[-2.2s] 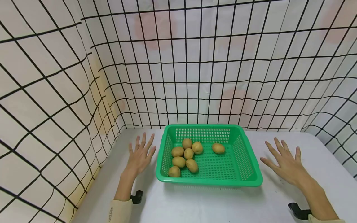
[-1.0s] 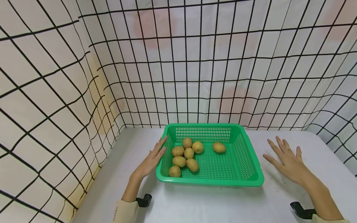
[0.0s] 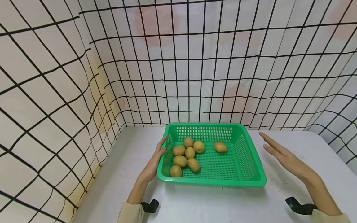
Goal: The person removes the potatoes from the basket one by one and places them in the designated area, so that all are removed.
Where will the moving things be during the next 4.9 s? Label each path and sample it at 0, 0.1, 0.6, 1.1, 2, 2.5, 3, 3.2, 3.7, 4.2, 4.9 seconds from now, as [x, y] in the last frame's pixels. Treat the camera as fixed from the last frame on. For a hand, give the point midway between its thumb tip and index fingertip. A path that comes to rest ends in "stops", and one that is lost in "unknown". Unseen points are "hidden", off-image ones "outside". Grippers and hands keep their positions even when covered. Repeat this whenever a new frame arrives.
right hand: [265, 138] [265, 136] [258, 124] [239, 118] [219, 126] [220, 137] [220, 141] [220, 143] [219, 145] stops

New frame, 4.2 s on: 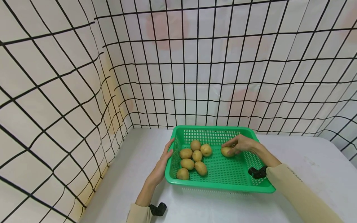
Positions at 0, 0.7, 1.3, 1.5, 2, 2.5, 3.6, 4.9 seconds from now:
oval yellow-brown potato: [228, 151] [227, 151] [225, 147] [224, 146] [228, 139] [243, 134] [279, 149] [290, 163]
right hand: [226, 150] [226, 150] [224, 145] [224, 144] [229, 138] [244, 132] [279, 146] [289, 159]

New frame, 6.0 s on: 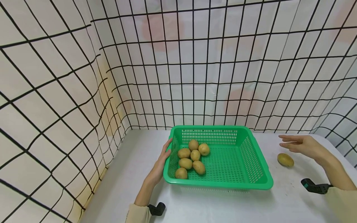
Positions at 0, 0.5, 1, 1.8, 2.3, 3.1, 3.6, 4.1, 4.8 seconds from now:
right hand: [284, 141] [259, 127] [232, 123] [214, 130] [208, 136] [207, 142] [205, 146] [204, 147] [206, 150]

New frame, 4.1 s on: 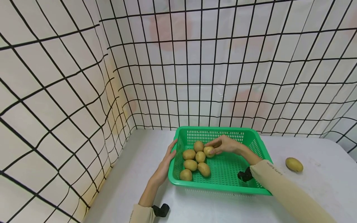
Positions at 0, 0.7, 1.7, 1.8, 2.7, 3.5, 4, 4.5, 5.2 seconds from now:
pale yellow potato: [209, 152] [211, 154] [212, 145] [212, 143] [225, 131] [248, 129] [262, 130] [279, 137] [303, 148]
right hand: [210, 149] [211, 152] [213, 142] [213, 141] [226, 129] [250, 125] [266, 128] [282, 134] [303, 144]

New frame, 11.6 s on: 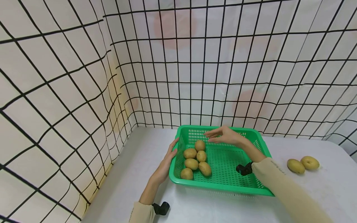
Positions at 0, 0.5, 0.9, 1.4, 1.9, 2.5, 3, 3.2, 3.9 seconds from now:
right hand: [209, 138] [205, 141] [204, 142] [204, 144] [205, 146] stops

